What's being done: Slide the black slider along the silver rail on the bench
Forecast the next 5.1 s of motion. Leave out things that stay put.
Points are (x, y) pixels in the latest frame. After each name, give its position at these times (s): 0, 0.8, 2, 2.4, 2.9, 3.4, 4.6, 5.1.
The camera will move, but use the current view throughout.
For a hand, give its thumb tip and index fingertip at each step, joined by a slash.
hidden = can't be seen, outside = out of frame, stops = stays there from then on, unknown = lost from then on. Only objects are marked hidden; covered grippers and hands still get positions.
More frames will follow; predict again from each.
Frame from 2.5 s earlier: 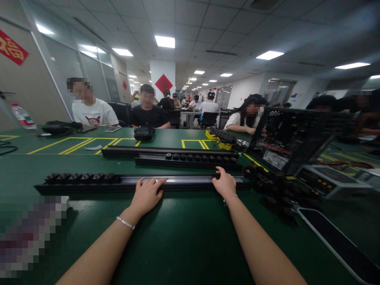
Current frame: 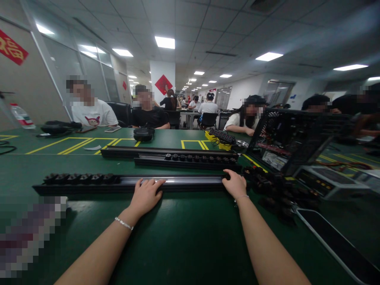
black slider carriage: (227, 176) (233, 176) (242, 176) (244, 176) (248, 176) (253, 176) hidden hidden
right hand: (226, 179)/(224, 172) (230, 179)/(230, 171) (239, 179)/(240, 171) (240, 179)/(242, 172) (244, 179)/(247, 173) (249, 179)/(253, 172) (244, 176)/(243, 175) unknown

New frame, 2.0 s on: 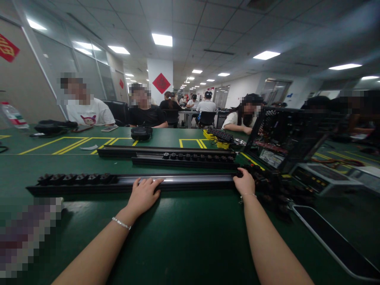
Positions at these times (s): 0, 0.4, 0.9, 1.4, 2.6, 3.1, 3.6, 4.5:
black slider carriage: (239, 174) (241, 174) (245, 174) (250, 174) hidden hidden hidden hidden
left hand: (158, 190)/(163, 180) (158, 190)/(163, 180) (158, 190)/(163, 180) (158, 190)/(163, 180) (158, 188)/(161, 182) (158, 189)/(161, 183) (133, 177)/(127, 168) (117, 179)/(114, 174)
right hand: (236, 177)/(238, 169) (238, 177)/(239, 170) (242, 177)/(245, 171) (246, 177)/(250, 170) (241, 174)/(240, 173) unknown

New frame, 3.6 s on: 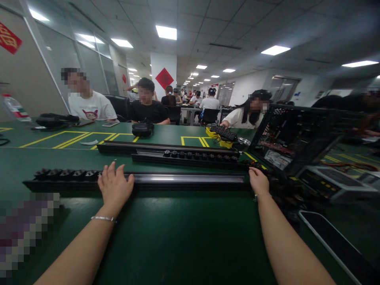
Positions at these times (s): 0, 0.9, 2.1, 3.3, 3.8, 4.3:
black slider carriage: hidden hidden (112, 174) (118, 175) (120, 174) (123, 174)
left hand: (132, 175)/(126, 165) (116, 176)/(112, 170) (119, 174)/(112, 169) (126, 174)/(117, 168) unknown
right hand: (251, 171)/(249, 168) (213, 176)/(209, 172) stops

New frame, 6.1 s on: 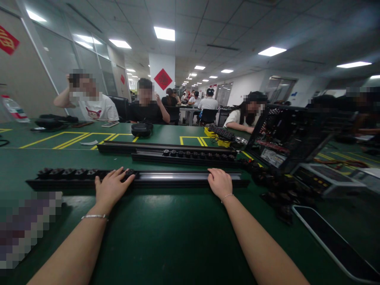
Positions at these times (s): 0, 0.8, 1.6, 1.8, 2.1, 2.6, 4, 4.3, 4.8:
black slider carriage: (129, 173) (134, 173) (138, 173) (138, 173) (140, 173) (143, 173) (147, 174) (148, 174) (153, 174)
left hand: (133, 176)/(130, 170) (134, 177)/(135, 172) (138, 178)/(137, 170) (138, 178)/(137, 170) (140, 178)/(139, 170) (142, 177)/(140, 171) (147, 181)/(144, 174) (148, 181)/(145, 173) (150, 184)/(149, 174)

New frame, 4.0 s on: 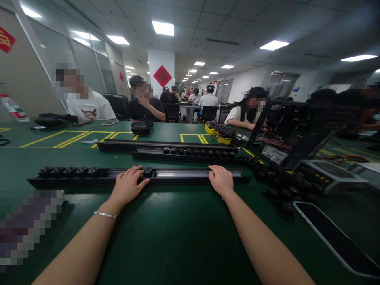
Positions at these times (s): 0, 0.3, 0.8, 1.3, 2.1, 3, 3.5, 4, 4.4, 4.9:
black slider carriage: (148, 172) (149, 172) (153, 172) (154, 171) (159, 172) (163, 172) (166, 172) (169, 172) (171, 172) (172, 172)
left hand: (148, 179)/(145, 172) (149, 179)/(146, 171) (151, 181)/(150, 172) (154, 181)/(151, 174) (157, 185)/(158, 173) (157, 183)/(158, 173) (160, 186)/(162, 173) (162, 185)/(164, 173) stops
right hand: (211, 172)/(208, 168) (211, 172)/(208, 168) (211, 171)/(208, 168) (211, 171)/(208, 168) (212, 172)/(208, 168) (211, 171)/(208, 168) (211, 171)/(208, 168) (211, 171)/(208, 168) (209, 171)/(206, 166) (184, 186)/(178, 175)

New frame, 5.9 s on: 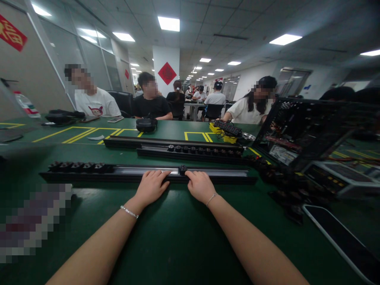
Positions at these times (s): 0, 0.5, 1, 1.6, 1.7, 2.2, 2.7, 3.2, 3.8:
black slider carriage: (182, 169) (185, 170) (187, 170) (191, 170) (191, 170) (193, 170) (195, 171) (199, 171) (200, 171)
right hand: (190, 181)/(185, 175) (193, 180)/(188, 176) (194, 180)/(190, 176) (196, 179)/(193, 176) (196, 179)/(194, 176) (199, 178)/(196, 176) (202, 177)/(198, 176) (205, 176)/(201, 176) (206, 176)/(203, 177)

